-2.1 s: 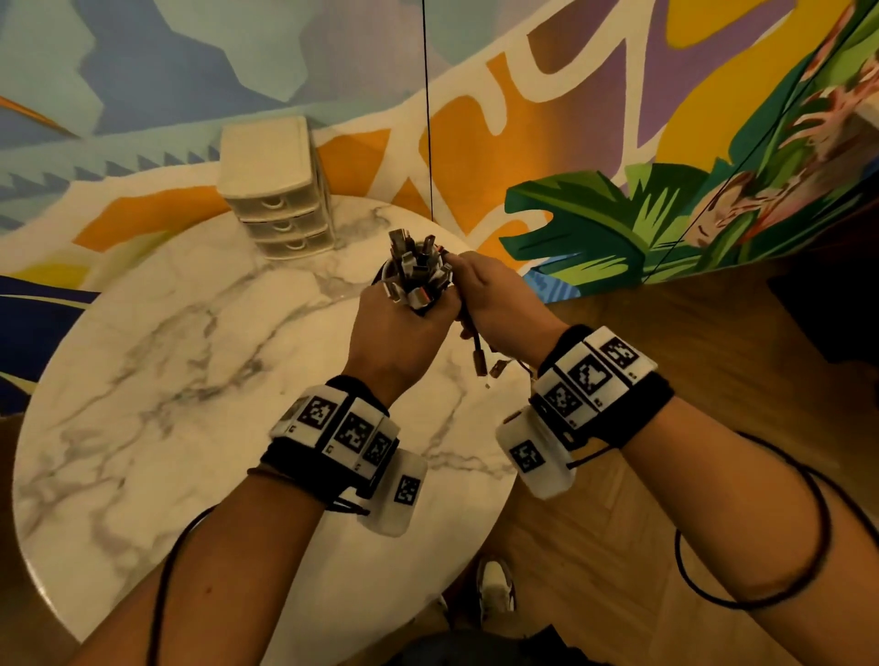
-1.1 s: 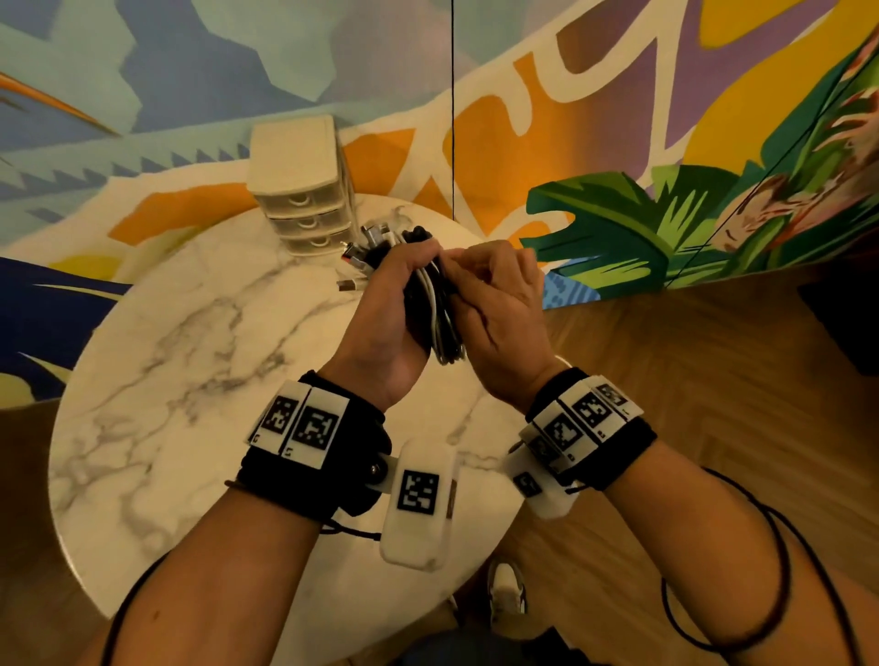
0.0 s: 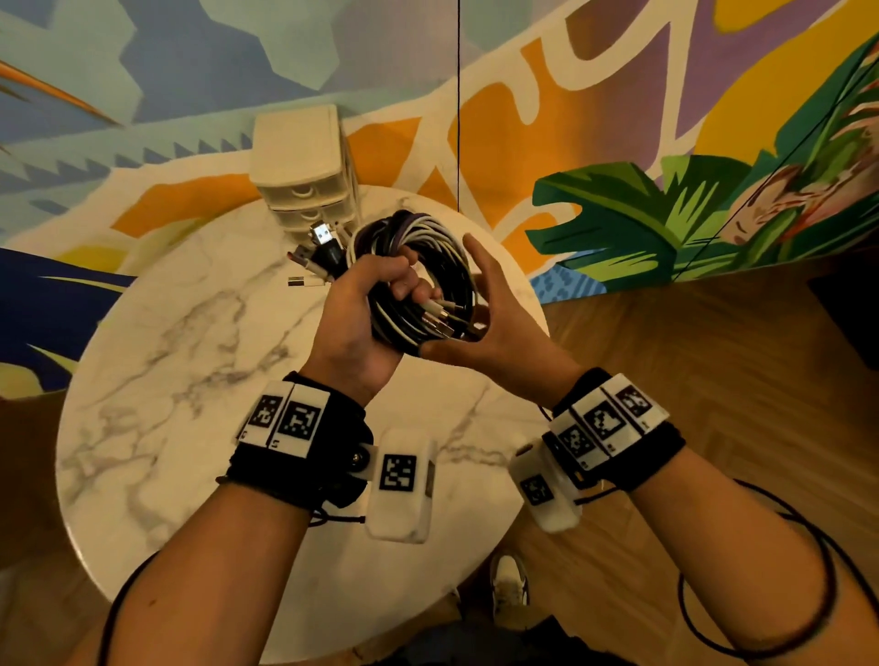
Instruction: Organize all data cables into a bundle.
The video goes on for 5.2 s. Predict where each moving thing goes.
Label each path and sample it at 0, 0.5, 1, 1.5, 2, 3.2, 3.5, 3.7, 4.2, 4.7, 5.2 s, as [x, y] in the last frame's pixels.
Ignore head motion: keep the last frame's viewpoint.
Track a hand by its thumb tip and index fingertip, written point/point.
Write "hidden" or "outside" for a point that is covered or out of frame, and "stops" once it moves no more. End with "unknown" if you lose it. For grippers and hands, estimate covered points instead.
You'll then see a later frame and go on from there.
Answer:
bundle of black and white data cables: [411, 280] [401, 274] [403, 285] [382, 287] [379, 279] [453, 379] [455, 388] [456, 405] [439, 389] [412, 340] [403, 266]
left hand: [405, 264]/[413, 259] [403, 262]/[412, 256] [408, 281]/[410, 273] [385, 287]/[390, 283] [375, 273]/[387, 271] [456, 427]/[462, 419] [461, 434]/[472, 430] [464, 446]/[468, 443] [440, 429]/[456, 428] [429, 304]/[447, 321] [405, 248]/[424, 244]
right hand: [419, 351]/[463, 244] [440, 301]/[438, 268] [453, 276]/[444, 297] [471, 349]/[486, 309] [436, 372]/[450, 393] [458, 328]/[486, 354] [441, 300]/[471, 327] [436, 291]/[466, 314] [460, 303]/[485, 331] [431, 297]/[449, 344] [416, 357]/[446, 413]

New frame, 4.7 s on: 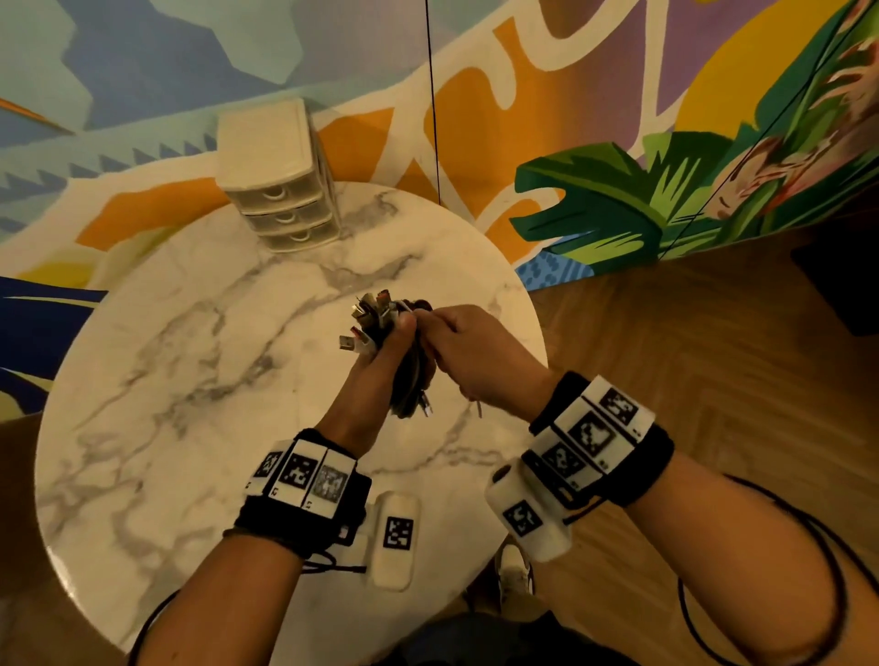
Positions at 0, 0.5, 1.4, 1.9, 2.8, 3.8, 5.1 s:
bundle of black and white data cables: [398, 352] [382, 274] [408, 354] [369, 291] [406, 388] [459, 429] [539, 519]
left hand: [413, 312]/[434, 327] [382, 258]/[403, 251] [431, 390]/[434, 400] [399, 259]/[407, 279] [432, 438]/[434, 386] [476, 486]/[454, 483] [551, 548]/[557, 529]
right hand: [415, 305]/[437, 354] [403, 368]/[439, 423] [423, 309]/[472, 340] [403, 325]/[422, 388] [438, 334]/[484, 358] [444, 358]/[482, 380] [444, 301]/[490, 305]

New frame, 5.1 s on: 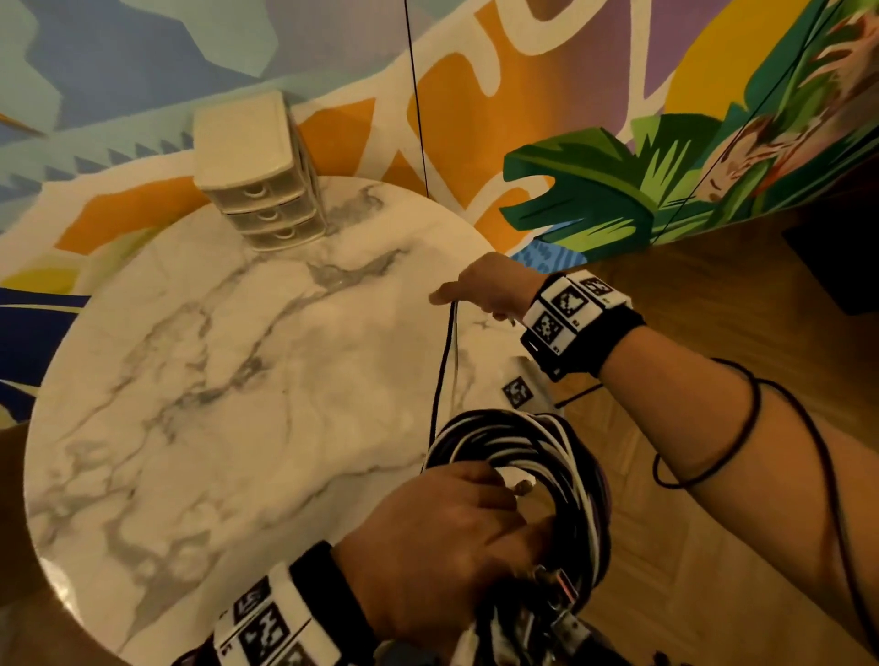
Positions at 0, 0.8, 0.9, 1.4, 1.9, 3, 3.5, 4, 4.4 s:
bundle of black and white data cables: [529, 515] [396, 368] [384, 359] [386, 337] [387, 361] [360, 397] [312, 439] [335, 426] [391, 390]
left hand: [539, 545]/[546, 526] [433, 382]/[436, 382] [427, 350]/[422, 388] [419, 323]/[425, 330] [409, 336]/[424, 326] [351, 396]/[375, 394] [276, 446]/[310, 441] [320, 440]/[348, 401] [388, 397]/[401, 385]
right hand: [429, 296]/[476, 299] [423, 317]/[452, 353] [419, 318]/[435, 357] [425, 320]/[435, 352] [411, 346]/[413, 359] [413, 392]/[401, 403] [353, 406]/[328, 424] [368, 348]/[335, 386] [404, 321]/[377, 359]

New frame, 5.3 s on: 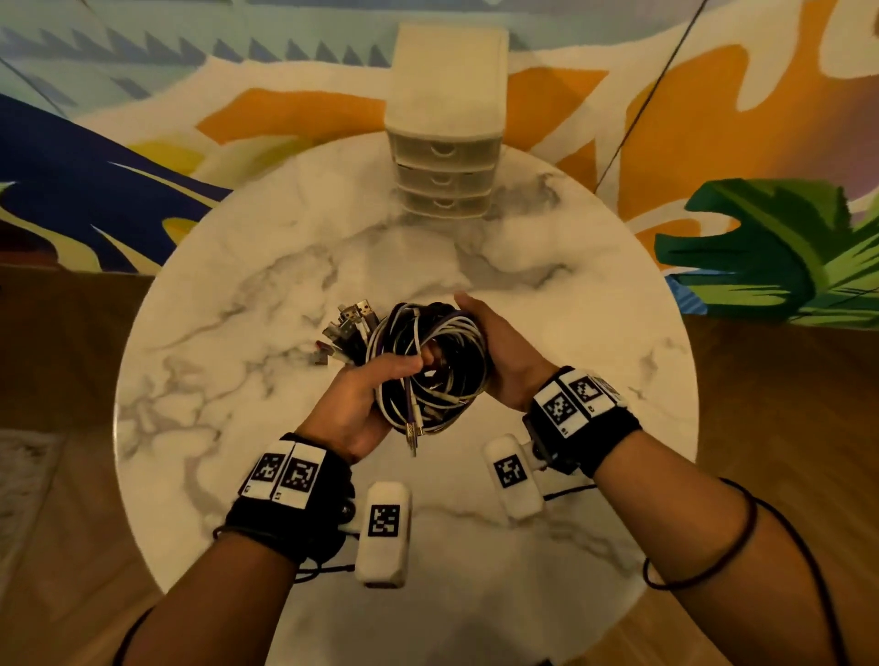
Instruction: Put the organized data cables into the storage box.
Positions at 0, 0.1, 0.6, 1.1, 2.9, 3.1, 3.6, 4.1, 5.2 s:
bundle of black and white data cables: [423, 365] [395, 329] [318, 233] [379, 214] [450, 298] [451, 286] [450, 284] [456, 280] [451, 255]
translucent plastic drawer: [444, 205] [444, 205] [442, 201] [448, 247] [456, 277] [456, 277] [456, 277] [456, 277] [450, 263]
left hand: [422, 368]/[431, 357] [387, 329]/[398, 321] [316, 236]/[323, 225] [376, 208]/[384, 205] [441, 252]/[430, 250] [438, 249]/[430, 232] [441, 232]/[432, 211] [446, 250]/[423, 209] [452, 262]/[450, 227]
right hand: [454, 294]/[417, 326] [439, 266]/[408, 297] [428, 245]/[443, 196] [419, 334]/[428, 299] [408, 225]/[420, 236] [408, 222]/[407, 206] [428, 233]/[425, 218] [430, 228]/[419, 214] [429, 333]/[452, 248]

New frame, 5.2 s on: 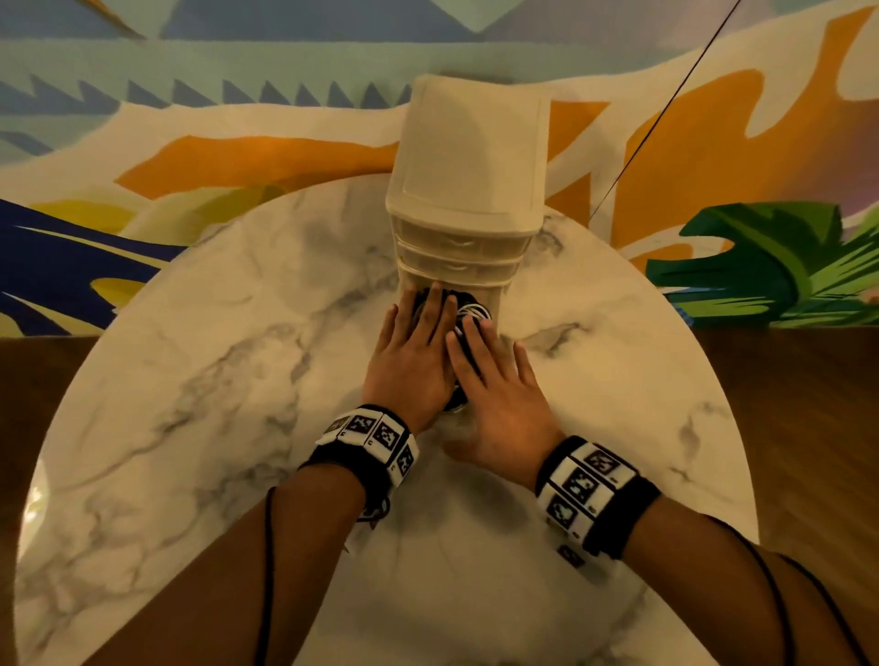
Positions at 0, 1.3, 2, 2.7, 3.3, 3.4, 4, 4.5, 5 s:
bundle of black and white data cables: [453, 336] [479, 308] [485, 293] [484, 290] [484, 289] [478, 283] [484, 281] stops
translucent plastic drawer: [452, 343] [476, 317] [484, 306] [481, 300] [482, 298] [480, 296] [481, 292] stops
left hand: [455, 344]/[447, 298] [479, 313]/[466, 266] [502, 325]/[470, 272] [501, 327]/[481, 284] [503, 322]/[476, 269] [500, 336]/[474, 281] [464, 340]/[463, 295] [465, 315]/[454, 300] [463, 321]/[464, 294]
right hand: [435, 438]/[455, 331] [476, 379]/[481, 276] [480, 354]/[475, 269] [468, 355]/[470, 277] [486, 340]/[471, 273] [486, 338]/[470, 271] [509, 335]/[507, 285] [511, 325]/[511, 276] [505, 310]/[508, 279]

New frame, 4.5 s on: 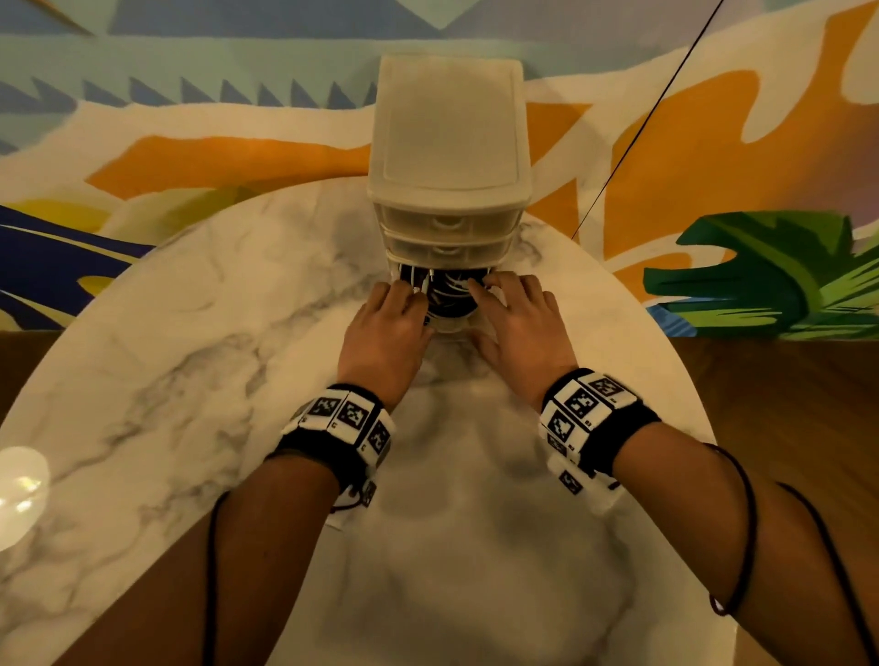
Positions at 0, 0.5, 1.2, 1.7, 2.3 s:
bundle of black and white data cables: [446, 290] [449, 288] [443, 285] [446, 278] [433, 273]
translucent plastic drawer: [448, 299] [449, 298] [444, 293] [444, 285] [442, 279]
left hand: [427, 329]/[416, 313] [427, 335]/[428, 306] [413, 332]/[403, 312] [439, 323]/[426, 275] [420, 314]/[418, 300]
right hand: [477, 341]/[478, 289] [470, 324]/[476, 291] [471, 316]/[490, 310] [471, 301]/[487, 323] [471, 288]/[476, 301]

